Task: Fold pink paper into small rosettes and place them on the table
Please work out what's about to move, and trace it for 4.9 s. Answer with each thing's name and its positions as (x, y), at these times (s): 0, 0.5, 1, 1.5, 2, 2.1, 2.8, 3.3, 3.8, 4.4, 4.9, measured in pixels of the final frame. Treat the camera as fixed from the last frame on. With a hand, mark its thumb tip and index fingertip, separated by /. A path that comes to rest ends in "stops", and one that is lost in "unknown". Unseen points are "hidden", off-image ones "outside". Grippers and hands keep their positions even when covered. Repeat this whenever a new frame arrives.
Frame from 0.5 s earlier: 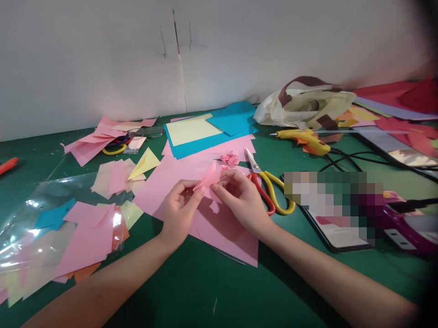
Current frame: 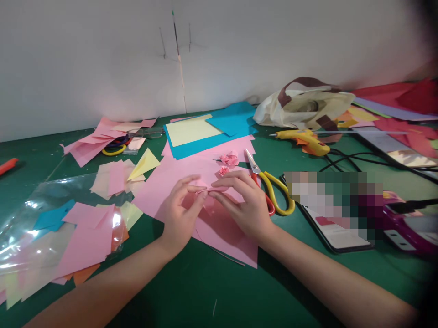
small folded pink paper: (207, 189) (209, 186) (210, 190) (208, 195) (212, 198) (212, 197) (209, 192) (208, 189) (209, 189) (214, 199) (215, 198)
left hand: (205, 193)/(207, 192) (204, 189)/(202, 190) (209, 193)/(208, 193) (215, 197)/(214, 198) (215, 195)/(217, 194) (213, 193)/(215, 187) (214, 195)/(212, 185) (209, 189)/(210, 182) (204, 184)/(210, 182) (219, 199)/(220, 202) (208, 188)/(218, 187)
right hand: (213, 191)/(211, 190) (217, 184)/(216, 179) (214, 188)/(208, 191) (214, 189)/(211, 194) (216, 186)/(214, 190) (216, 185)/(214, 188) (212, 186)/(214, 190) (217, 183)/(216, 192) (220, 183)/(217, 188) (216, 188)/(208, 193) (219, 184)/(214, 187)

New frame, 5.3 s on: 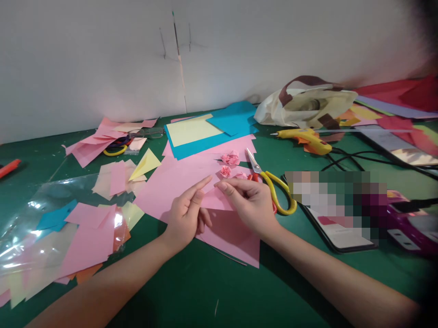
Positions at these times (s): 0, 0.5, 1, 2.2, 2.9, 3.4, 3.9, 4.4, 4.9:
small folded pink paper: (216, 195) (214, 199) (215, 191) (204, 183) (200, 189) (204, 186) (207, 189) stops
left hand: (203, 188)/(209, 177) (209, 192)/(211, 201) (209, 191)/(209, 203) (199, 181)/(202, 183) (203, 185)/(205, 188) (207, 186)/(208, 186) (216, 194)/(212, 195) (216, 195)/(214, 188) (215, 195)/(207, 180)
right hand: (221, 185)/(215, 189) (213, 190)/(210, 194) (221, 182)/(214, 182) (222, 193)/(205, 191) (221, 192)/(200, 198) (218, 188)/(209, 192) (215, 184)/(219, 190) (216, 183)/(212, 179) (220, 181)/(219, 185)

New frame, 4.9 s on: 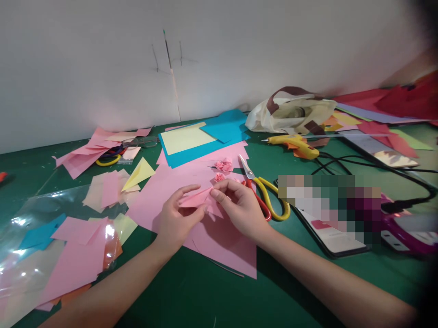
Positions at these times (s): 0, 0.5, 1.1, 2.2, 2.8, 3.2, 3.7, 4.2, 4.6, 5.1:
small folded pink paper: (200, 199) (203, 191) (204, 190) (207, 193) (206, 195) (205, 199) stops
left hand: (208, 205)/(200, 189) (202, 200)/(191, 185) (202, 198)/(193, 181) (202, 197)/(203, 197) (203, 199)/(202, 201) (202, 198)/(203, 203) (200, 195)/(199, 206) (205, 202)/(200, 198) (199, 196)/(198, 198) (199, 198)/(192, 197)
right hand: (212, 190)/(213, 194) (203, 203)/(203, 187) (203, 201)/(210, 179) (219, 198)/(204, 200) (206, 199)/(200, 199) (207, 197)/(201, 200) (202, 198)/(206, 206) (209, 195)/(216, 210) (204, 199)/(203, 186) (209, 196)/(201, 202)

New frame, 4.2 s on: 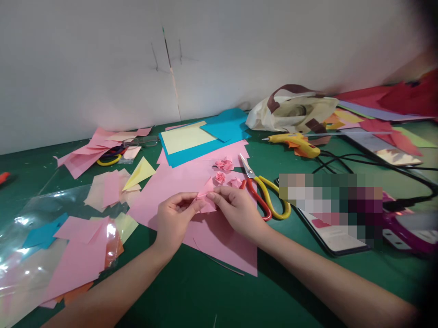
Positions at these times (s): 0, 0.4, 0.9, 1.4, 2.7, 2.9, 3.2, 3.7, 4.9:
left hand: (205, 201)/(200, 197) (200, 195)/(198, 197) (199, 197)/(192, 196) (195, 195)/(189, 191) (198, 195)/(192, 192) (195, 193)/(187, 191) (197, 193)/(192, 186) (195, 193)/(202, 192) (205, 197)/(203, 195)
right hand: (209, 194)/(216, 209) (204, 198)/(203, 186) (209, 195)/(201, 201) (204, 201)/(216, 207) (201, 202)/(200, 186) (199, 208)/(199, 183) (204, 199)/(198, 193) (213, 196)/(205, 198) (211, 194)/(210, 198)

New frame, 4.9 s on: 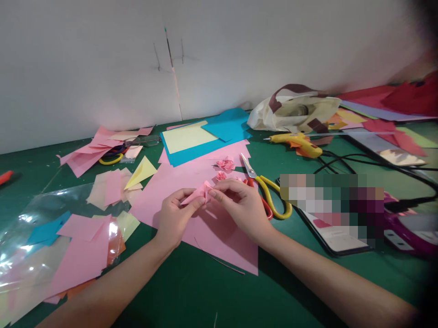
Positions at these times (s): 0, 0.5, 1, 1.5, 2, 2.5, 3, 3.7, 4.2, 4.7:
small folded pink paper: (201, 194) (200, 196) (200, 194) (198, 194) (199, 196) (203, 198) (206, 201) (207, 202) (210, 202) (201, 193)
right hand: (212, 192)/(212, 197) (212, 191)/(213, 192) (212, 191)/(214, 190) (212, 195)/(211, 198) (209, 200)/(210, 203) (209, 197)/(203, 201) (208, 199)/(206, 200) (208, 197)/(205, 198) (211, 195)/(208, 197) (210, 197)/(202, 198)

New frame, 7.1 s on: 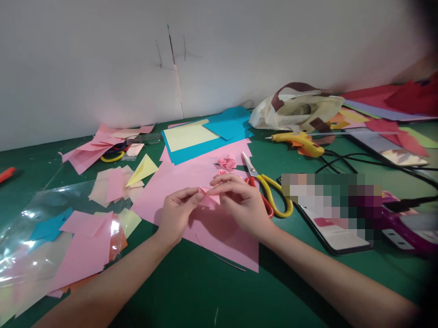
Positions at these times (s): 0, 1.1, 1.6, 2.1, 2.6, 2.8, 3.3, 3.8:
left hand: (205, 192)/(206, 191) (204, 195)/(205, 198) (208, 197)/(210, 196) (204, 193)/(206, 196) (205, 193)/(206, 194) (204, 193)/(205, 194) (202, 201)/(202, 190) (200, 194)/(199, 195)
right hand: (220, 194)/(208, 197) (207, 199)/(205, 204) (208, 197)/(205, 201) (208, 195)/(208, 197) (211, 189)/(206, 191) (209, 191)/(204, 191) (207, 197)/(202, 195) (206, 201)/(202, 197)

